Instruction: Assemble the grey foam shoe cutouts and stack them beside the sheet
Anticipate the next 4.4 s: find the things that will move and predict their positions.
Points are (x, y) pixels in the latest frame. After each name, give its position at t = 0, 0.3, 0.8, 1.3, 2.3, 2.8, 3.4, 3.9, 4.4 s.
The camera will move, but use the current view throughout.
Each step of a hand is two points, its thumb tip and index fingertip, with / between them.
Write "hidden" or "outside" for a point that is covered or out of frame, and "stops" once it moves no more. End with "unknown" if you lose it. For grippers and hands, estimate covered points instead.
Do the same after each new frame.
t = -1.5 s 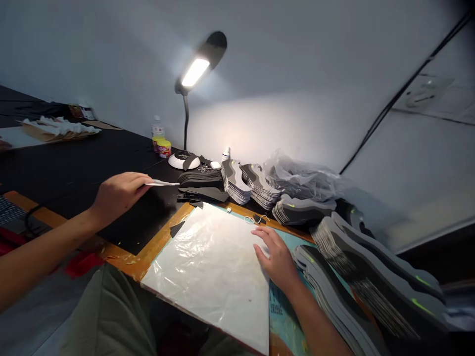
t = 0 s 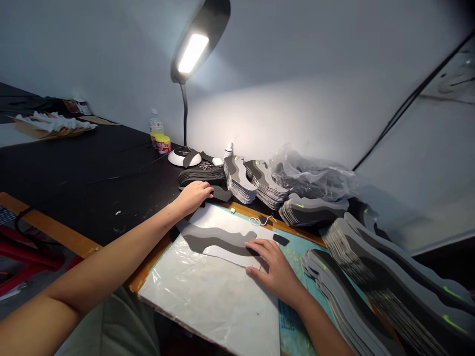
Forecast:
grey wavy foam shoe cutout with yellow logo: (221, 242) (222, 237) (219, 232) (219, 229) stops
black curved foam strip: (208, 192) (209, 189) (226, 223) (218, 240) stops
left hand: (214, 194)/(213, 193) (216, 190)/(217, 185) (238, 234)/(243, 225) (231, 250)/(238, 245) (229, 250)/(237, 244) (226, 251)/(237, 244) (228, 248)/(238, 243) (230, 250)/(239, 244) (232, 249)/(239, 244)
right hand: (248, 267)/(244, 245) (248, 259)/(247, 238) (272, 239)/(268, 227) (260, 244)/(255, 240) (256, 248)/(254, 243) (256, 250)/(254, 243) (256, 251)/(255, 245) (260, 247)/(257, 246) (260, 247)/(257, 247)

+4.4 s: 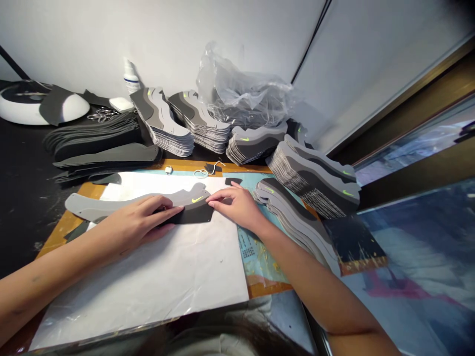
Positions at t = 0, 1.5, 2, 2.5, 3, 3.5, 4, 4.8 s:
left hand: (173, 221)/(184, 209) (171, 221)/(184, 209) (172, 224)/(184, 210) (165, 213)/(175, 206) (163, 213)/(176, 207) (160, 211)/(169, 196) (158, 214)/(165, 201) (157, 214)/(156, 216)
right hand: (209, 202)/(206, 203) (214, 200)/(214, 201) (201, 212)/(200, 211) (190, 216)/(201, 214) (175, 215)/(189, 219) (169, 220)/(183, 224) (180, 212)/(190, 212) (171, 226)/(167, 220)

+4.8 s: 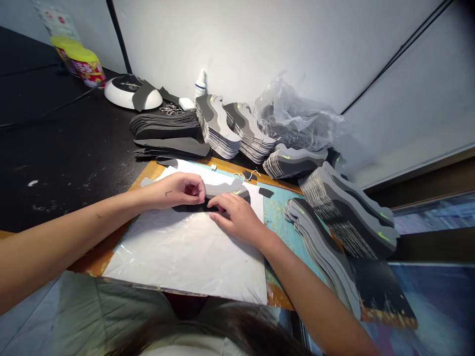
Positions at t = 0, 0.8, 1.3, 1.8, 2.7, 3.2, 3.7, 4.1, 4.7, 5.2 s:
grey wavy foam shoe cutout with yellow logo: (197, 192) (196, 191) (196, 192) (206, 188) (195, 189) (198, 194) (203, 184) (208, 186) (217, 170) (222, 173)
black curved foam strip: (196, 206) (195, 204) (195, 205) (200, 205) (201, 200) (204, 206) (204, 191) hidden hidden hidden
left hand: (206, 201)/(201, 203) (203, 200)/(208, 197) (197, 210)/(202, 207) (202, 199)/(201, 195) (210, 206)/(218, 183) (205, 205)/(217, 190) (201, 200)/(211, 191) (192, 185)/(198, 182) (200, 145)/(197, 133) (207, 159)/(208, 148)
right hand: (211, 214)/(208, 208) (204, 231)/(201, 200) (202, 239)/(199, 203) (199, 238)/(196, 200) (224, 213)/(221, 185) (223, 216)/(221, 197) (226, 201)/(225, 198) (239, 192)/(236, 186) (258, 174)/(247, 176) (262, 173)/(254, 176)

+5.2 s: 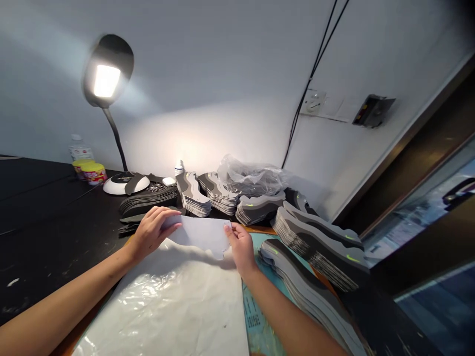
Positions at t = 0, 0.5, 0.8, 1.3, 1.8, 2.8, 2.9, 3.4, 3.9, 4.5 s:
grey wavy foam shoe cutout with yellow logo: (193, 232) (193, 235) (191, 236) (193, 236) (193, 239) (188, 226) (189, 227) (188, 216) (189, 211) (195, 208)
black curved foam strip: hidden hidden hidden hidden hidden (189, 233) (190, 232) (189, 227) (190, 224) (196, 219)
left hand: (180, 223)/(180, 214) (182, 222)/(177, 222) (182, 223)/(175, 225) (180, 223)/(176, 226) (185, 229)/(190, 226) (180, 230)/(189, 221) (178, 229)/(189, 217) (166, 227)/(186, 210) (167, 218)/(148, 193) (182, 219)/(168, 226)
right hand: (225, 225)/(223, 229) (227, 226)/(224, 230) (226, 225)/(225, 230) (227, 225)/(225, 230) (226, 226)/(223, 231) (224, 236)/(218, 230) (224, 236)/(218, 231) (234, 223)/(220, 231) (223, 226)/(230, 238) (228, 224)/(227, 236)

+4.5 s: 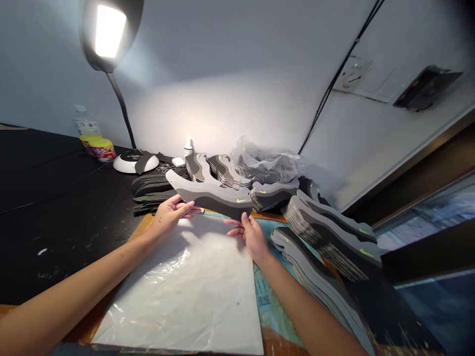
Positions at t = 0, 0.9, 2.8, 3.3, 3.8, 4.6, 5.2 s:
grey wavy foam shoe cutout with yellow logo: (209, 193) (195, 195) (193, 198) (196, 197) (209, 202) (219, 199) (213, 201)
black curved foam strip: (210, 204) (198, 208) (198, 211) (201, 211) (212, 215) (222, 211) (215, 212)
right hand: (244, 211)/(240, 222) (239, 214)/(233, 225) (242, 217)/(246, 205) (245, 215)/(247, 212) (255, 210)/(253, 210) (254, 210)/(259, 208) (252, 210)/(254, 207)

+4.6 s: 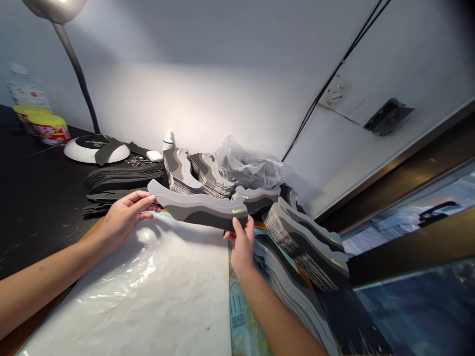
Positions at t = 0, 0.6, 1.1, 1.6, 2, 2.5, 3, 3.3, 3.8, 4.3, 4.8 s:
grey wavy foam shoe cutout with yellow logo: (197, 204) (189, 205) (184, 204) (179, 204) (176, 201) (170, 203) (189, 215) (191, 216) (192, 217) (188, 205) outside
black curved foam strip: (199, 218) (191, 218) (186, 216) (181, 216) (179, 214) (173, 206) hidden hidden hidden hidden outside
left hand: (159, 197)/(154, 200) (160, 201)/(152, 195) (167, 210)/(163, 209) (171, 216)/(149, 233) (167, 212)/(147, 229) (156, 204)/(144, 222) (171, 217)/(171, 192) (172, 221)/(174, 193) (172, 223)/(178, 199) (162, 210)/(168, 190) (156, 211)/(162, 207)
right hand: (235, 218)/(240, 216) (233, 217)/(235, 214) (229, 218)/(231, 211) (232, 219)/(223, 225) (227, 223)/(219, 220) (222, 224)/(217, 217) (233, 217)/(229, 223) (234, 218)/(229, 223) (233, 219)/(229, 225) (221, 223)/(215, 207) unknown

